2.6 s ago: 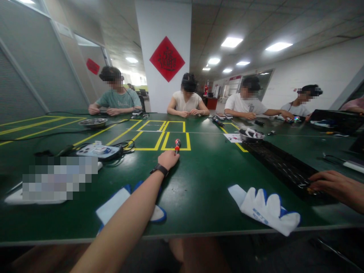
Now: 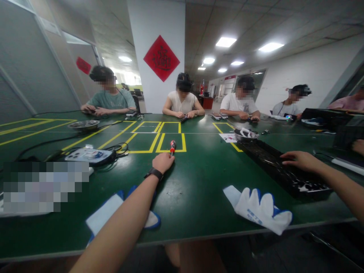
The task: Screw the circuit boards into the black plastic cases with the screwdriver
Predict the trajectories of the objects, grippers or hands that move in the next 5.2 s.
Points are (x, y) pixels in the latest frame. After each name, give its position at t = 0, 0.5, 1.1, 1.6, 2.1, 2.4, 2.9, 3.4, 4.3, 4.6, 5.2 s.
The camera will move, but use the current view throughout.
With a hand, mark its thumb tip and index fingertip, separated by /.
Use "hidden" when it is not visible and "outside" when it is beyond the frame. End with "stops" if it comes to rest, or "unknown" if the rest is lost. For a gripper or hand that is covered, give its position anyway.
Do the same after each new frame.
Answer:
red-handled screwdriver: (172, 149) (175, 145) (167, 146) (161, 131) (199, 138) (210, 139) (210, 151) (207, 151) hidden hidden hidden
black plastic case: (278, 166) (256, 162) (227, 157) (189, 164) stops
small gold circuit board: hidden hidden (186, 160) (186, 160) (186, 160) (186, 160) (189, 159) (188, 160) (193, 158) stops
left hand: (174, 157)/(171, 163) (177, 156)/(171, 162) (171, 153)/(170, 160) (168, 144)/(167, 151) (191, 155)/(185, 160) (189, 152)/(187, 156) (182, 162)/(188, 157) (183, 162)/(188, 156) (192, 159)/(192, 159) (191, 156)/(190, 160) (190, 156)/(190, 159)

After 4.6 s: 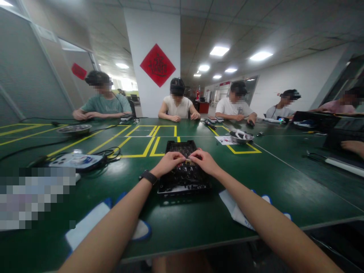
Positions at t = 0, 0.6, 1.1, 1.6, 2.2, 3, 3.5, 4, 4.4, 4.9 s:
small gold circuit board: (188, 160) (188, 160) (188, 160) (186, 160) (184, 156) (183, 160) (179, 174) (177, 183) stops
left hand: (186, 158)/(185, 162) (185, 158)/(185, 162) (185, 159)/(185, 162) (186, 159)/(186, 162) (173, 151)/(169, 157) (165, 157)/(164, 164) stops
right hand: (192, 158)/(190, 159) (192, 158)/(190, 158) (192, 159)/(190, 159) (188, 162)/(187, 160) (189, 160)/(187, 160) (187, 163)/(186, 164) (185, 175)/(183, 174) (184, 183)/(181, 182) stops

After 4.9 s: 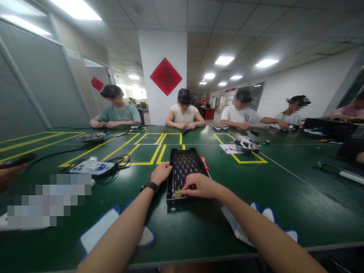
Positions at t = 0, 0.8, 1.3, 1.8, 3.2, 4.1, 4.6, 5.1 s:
left hand: (171, 167)/(168, 173) (171, 167)/(169, 172) (171, 167)/(169, 173) (171, 167)/(169, 172) (171, 167)/(169, 173) (179, 167)/(179, 168) (183, 171)/(182, 173) (172, 165)/(168, 169)

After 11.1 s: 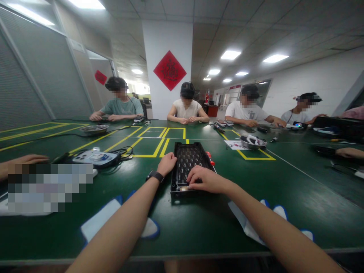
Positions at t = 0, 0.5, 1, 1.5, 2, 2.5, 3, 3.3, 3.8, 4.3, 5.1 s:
right hand: (190, 189)/(191, 189) (190, 189)/(191, 189) (190, 188)/(190, 186) (190, 189)/(190, 189) (190, 189)/(190, 188) (190, 189)/(190, 188) (190, 190)/(190, 189) (190, 189)/(191, 188) (190, 189)/(190, 188) (190, 189)/(191, 188) (201, 144)/(197, 147)

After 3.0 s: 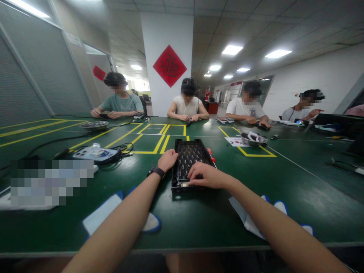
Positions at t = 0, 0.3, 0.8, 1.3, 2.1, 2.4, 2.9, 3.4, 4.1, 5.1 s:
left hand: (176, 154)/(173, 158) (176, 154)/(174, 158) (177, 154)/(174, 158) (177, 154)/(174, 158) (175, 154)/(173, 158) (175, 154)/(173, 158) (175, 154)/(173, 157) (176, 154)/(173, 158) (176, 154)/(174, 158) (169, 146)/(169, 151)
right hand: (191, 185)/(191, 185) (191, 185)/(191, 183) (191, 185)/(191, 183) (191, 185)/(191, 183) (202, 139)/(198, 142) (189, 166)/(189, 164) (182, 163)/(183, 164) (180, 181)/(179, 180) (181, 183)/(180, 182) (194, 141)/(192, 150)

